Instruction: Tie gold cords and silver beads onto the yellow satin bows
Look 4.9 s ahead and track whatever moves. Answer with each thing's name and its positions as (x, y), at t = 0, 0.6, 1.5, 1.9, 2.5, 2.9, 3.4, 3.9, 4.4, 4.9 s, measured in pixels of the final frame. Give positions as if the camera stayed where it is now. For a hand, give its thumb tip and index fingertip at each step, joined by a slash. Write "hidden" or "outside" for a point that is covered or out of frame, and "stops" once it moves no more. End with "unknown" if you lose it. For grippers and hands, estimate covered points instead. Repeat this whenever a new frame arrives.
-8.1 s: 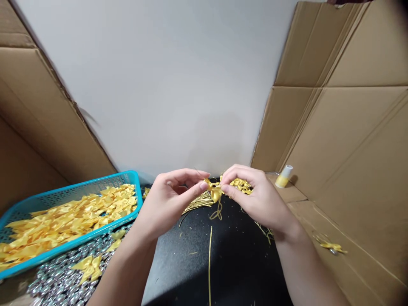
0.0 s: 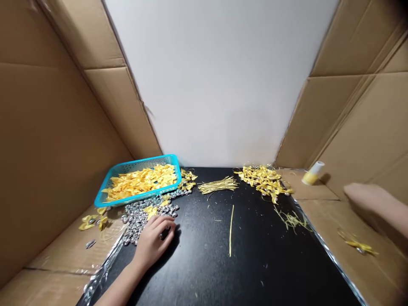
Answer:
thin gold cord: hidden (218, 200) (196, 181) (195, 197) (186, 182) (184, 180) (186, 183) (197, 194) (200, 202) (201, 203)
left hand: (174, 228)/(176, 231) (221, 176)/(221, 176) (143, 146)/(140, 148) (195, 161)/(189, 170) (125, 143)/(119, 147) (121, 144)/(117, 148) (125, 144)/(117, 147) (193, 160)/(188, 165) (204, 165)/(199, 170) (205, 166)/(199, 170)

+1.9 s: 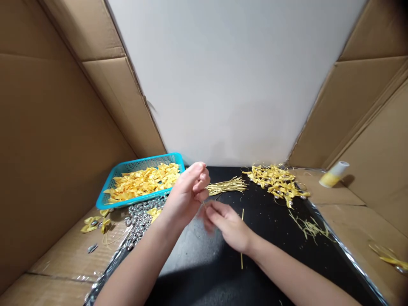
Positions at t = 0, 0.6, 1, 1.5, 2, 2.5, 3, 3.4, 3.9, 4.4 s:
thin gold cord: (204, 204) (193, 186) (190, 183) (193, 187) (206, 199) (210, 208) (211, 209) (210, 209) (197, 200) (190, 204)
left hand: (204, 162)/(197, 172) (124, 141)/(117, 146) (120, 142)/(114, 146) (124, 143)/(114, 146) (201, 160)/(196, 165) (214, 166)/(207, 171) (215, 167)/(208, 172) (218, 169)/(210, 174) (178, 153)/(171, 155) (128, 144)/(123, 145)
right hand: (206, 210)/(201, 216) (233, 197)/(239, 211) (232, 198)/(233, 203) (233, 204)/(236, 209) (212, 213)/(206, 207) (214, 215)/(207, 220) (213, 216)/(208, 221) (213, 217)/(207, 220) (215, 219)/(210, 222) (224, 234)/(222, 245)

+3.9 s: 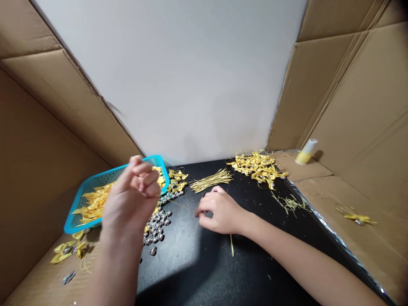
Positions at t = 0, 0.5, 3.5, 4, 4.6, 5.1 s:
thin gold cord: (177, 203) (167, 209) (162, 213) (141, 214) (173, 188) (205, 198)
left hand: (144, 158)/(135, 162) (82, 156)/(72, 159) unknown
right hand: (201, 217)/(197, 221) (207, 232)/(206, 243) (203, 206)/(208, 217) (199, 217)/(198, 227) (206, 199)/(198, 190) (200, 197)/(202, 197)

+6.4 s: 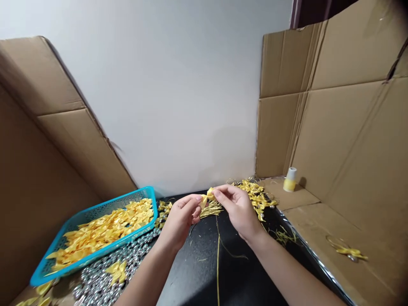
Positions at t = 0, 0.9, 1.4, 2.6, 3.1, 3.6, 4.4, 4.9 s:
yellow satin bow: (207, 198) (204, 204) (204, 214) (200, 210) (198, 213) (195, 213) (195, 206) (197, 206)
thin gold cord: (221, 241) (214, 239) (216, 244) (218, 242) (212, 245) (209, 250) stops
left hand: (205, 195)/(205, 205) (205, 213)/(199, 204) (210, 214)/(208, 213) (200, 214)/(202, 214) (198, 218)/(203, 219) (199, 212)/(198, 232) (195, 215)/(195, 230) (195, 215)/(194, 229)
right hand: (213, 191)/(210, 195) (208, 197)/(206, 199) (206, 205)/(204, 211) (213, 199)/(214, 208) (210, 210)/(205, 215) (209, 213)/(204, 223) (206, 219)/(208, 231) (207, 219)/(210, 231)

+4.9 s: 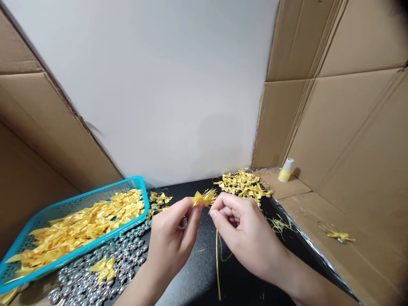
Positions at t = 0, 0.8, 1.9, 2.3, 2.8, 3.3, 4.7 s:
yellow satin bow: (203, 199) (204, 199) (197, 205) (196, 205) (199, 207) (199, 207) (205, 207)
thin gold cord: (221, 245) (221, 248) (203, 213) (202, 213) (203, 212) (203, 212) (206, 241)
left hand: (198, 208)/(197, 223) (202, 208)/(207, 215) (192, 211)/(195, 206) (192, 210)/(195, 206) (191, 213)/(197, 209) (191, 216)/(196, 212) (192, 221)/(201, 219)
right hand: (212, 212)/(216, 225) (213, 213)/(216, 226) (208, 221)/(207, 232) (208, 221)/(210, 233) (208, 221)/(209, 233) (208, 221)/(208, 233) (203, 214)/(204, 225)

